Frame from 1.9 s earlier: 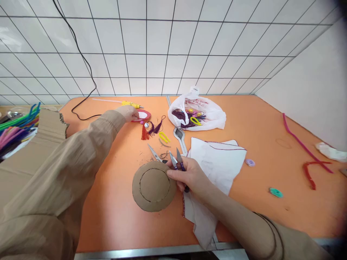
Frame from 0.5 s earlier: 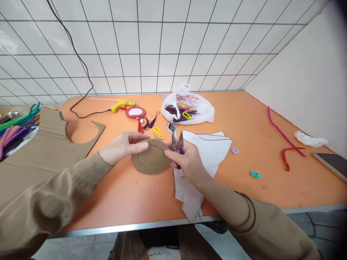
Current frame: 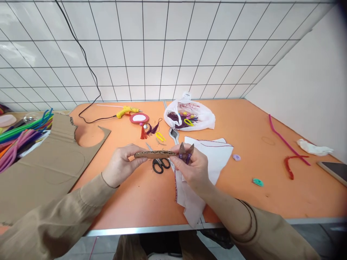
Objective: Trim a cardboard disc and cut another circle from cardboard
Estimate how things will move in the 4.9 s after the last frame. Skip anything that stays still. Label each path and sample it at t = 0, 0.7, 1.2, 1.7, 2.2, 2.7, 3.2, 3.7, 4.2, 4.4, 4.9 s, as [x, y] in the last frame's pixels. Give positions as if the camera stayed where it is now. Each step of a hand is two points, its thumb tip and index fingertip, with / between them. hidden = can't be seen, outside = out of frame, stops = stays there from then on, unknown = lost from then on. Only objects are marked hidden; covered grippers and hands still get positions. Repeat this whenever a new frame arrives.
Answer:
round cardboard disc: [155, 155] [152, 166] [151, 166] [156, 159] [154, 156] [148, 155] [147, 163] [151, 166] [154, 162] [154, 159] [156, 155]
purple-handled thread snips: [185, 155] [177, 154] [176, 154] [180, 152] [179, 152] [172, 156] [172, 157] [174, 156] [176, 154] stops
right hand: [171, 156]/[173, 154] [166, 157]/[169, 156] [165, 157]/[168, 156] [169, 153]/[173, 152] [170, 149]/[172, 147] [164, 159]/[164, 155] [164, 160]/[164, 157] [164, 162]/[168, 161] [165, 159]/[170, 156] [164, 157]/[175, 160] [166, 154]/[176, 158]

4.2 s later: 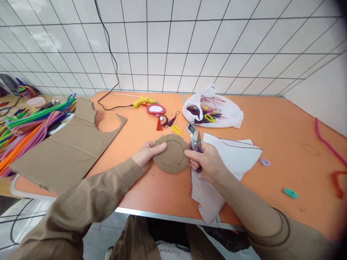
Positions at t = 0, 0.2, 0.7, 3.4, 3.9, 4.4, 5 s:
round cardboard disc: [171, 153] [172, 150] [174, 146] [162, 157] [163, 161] [163, 160] [157, 158]
purple-handled thread snips: [197, 147] [196, 148] [198, 146] [187, 152] [187, 151] [187, 150] [179, 146]
large cardboard sheet with cutout: [68, 148] [68, 148] [68, 148] hidden [157, 95] [172, 83] [176, 81]
right hand: [184, 152]/[189, 150] [184, 149]/[194, 154] [186, 146]/[195, 152] [176, 154]/[182, 156] [175, 152]/[176, 148] [173, 151]/[176, 148] [166, 149]/[170, 146]

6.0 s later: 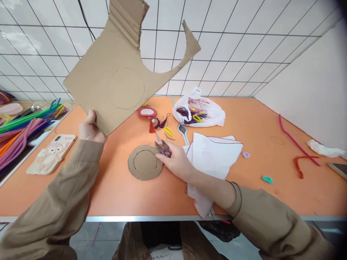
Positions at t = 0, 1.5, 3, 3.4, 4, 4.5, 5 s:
purple-handled thread snips: [164, 149] [148, 113] [176, 123] [174, 125] [174, 128] [196, 112] [195, 114]
large cardboard sheet with cutout: [117, 76] [105, 81] [109, 114] stops
red ring ornament with white center: [147, 112] [144, 112] [157, 125] [155, 123] [164, 117] stops
left hand: [93, 109]/[96, 102] [86, 112]/[86, 105] [99, 121]/[87, 120] [146, 113]/[149, 122] [160, 112]/[164, 117] [152, 112]/[158, 110] [154, 114]/[159, 114]
right hand: [157, 154]/[154, 147] [149, 121]/[147, 117] [167, 127]/[165, 122] [161, 130]/[161, 122] [159, 133]/[158, 126] [176, 114]/[177, 108] [176, 114]/[177, 118]

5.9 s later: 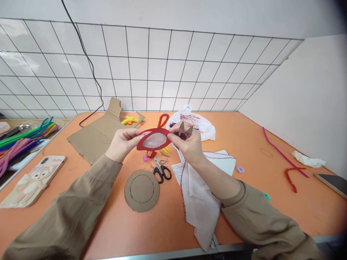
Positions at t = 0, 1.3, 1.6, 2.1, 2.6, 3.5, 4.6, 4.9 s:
round cardboard disc: [142, 190] [142, 190] [142, 192] [143, 176] [153, 146] [150, 149] [151, 154] [151, 154]
purple-handled thread snips: [185, 133] [168, 125] [165, 125] [158, 159] [164, 152] [176, 139] hidden hidden
red ring ornament with white center: [155, 140] [150, 131] [149, 138] stops
left hand: [148, 135]/[148, 137] [148, 169]/[141, 165] [148, 184]/[144, 175] [150, 171]/[141, 160] [151, 149]/[154, 144] [149, 151]/[150, 143] [153, 154]/[153, 148] [153, 155]/[153, 148]
right hand: [168, 134]/[169, 135] [159, 130]/[165, 129] [157, 132]/[160, 128] [151, 172]/[151, 167] [162, 148]/[158, 149] [166, 141]/[165, 139] [157, 156]/[151, 152] [166, 157]/[165, 160]

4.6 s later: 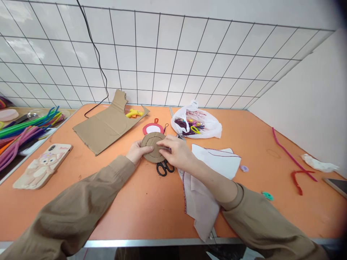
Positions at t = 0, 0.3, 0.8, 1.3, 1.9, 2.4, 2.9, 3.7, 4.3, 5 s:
round cardboard disc: [155, 147] [155, 148] [156, 150] [154, 147] [153, 146] [154, 146] [154, 146] [159, 151] [162, 151] [160, 143]
purple-handled thread snips: hidden hidden [173, 137] [169, 146] [172, 145] [172, 145] [172, 144] [176, 137] [178, 134] [181, 142]
left hand: [156, 148]/[157, 141] [157, 149]/[157, 142] [158, 151]/[158, 144] [159, 153]/[159, 150] [154, 147]/[155, 148] [154, 147]/[155, 147] [155, 147]/[155, 147] [154, 140]/[155, 144] [157, 145]/[158, 146] [157, 146]/[157, 143]
right hand: [160, 150]/[155, 146] [169, 151]/[169, 154] [166, 142]/[161, 140] [167, 145]/[159, 142] [166, 143]/[163, 147] [167, 143]/[166, 147] [167, 142]/[166, 146] [166, 144]/[167, 143] [167, 143]/[169, 141] [168, 143]/[167, 143]

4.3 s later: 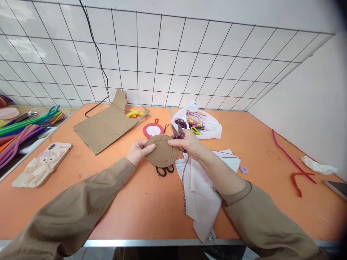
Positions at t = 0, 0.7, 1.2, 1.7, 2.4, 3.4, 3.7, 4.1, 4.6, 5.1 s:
round cardboard disc: [162, 151] [160, 142] [161, 152] [156, 154] [151, 131] [161, 138] [161, 143] [157, 148] [158, 147] [155, 153]
purple-handled thread snips: [178, 134] [181, 141] [179, 137] [175, 140] [178, 129] [184, 133] [183, 139] [177, 141] [178, 141] [176, 144]
left hand: [157, 145]/[157, 146] [157, 146]/[157, 142] [134, 132]/[132, 134] [124, 124]/[125, 127] [149, 131]/[145, 133] [159, 142]/[158, 141] [153, 131]/[157, 135] [135, 125]/[138, 117] [141, 117]/[143, 122] [151, 149]/[152, 150]
right hand: [167, 142]/[169, 141] [168, 143]/[167, 143] [167, 145]/[169, 143] [163, 143]/[168, 142] [173, 130]/[172, 130] [171, 134]/[177, 135] [170, 140]/[178, 142] [166, 144]/[172, 145] [167, 142]/[173, 143] [163, 149]/[171, 149]

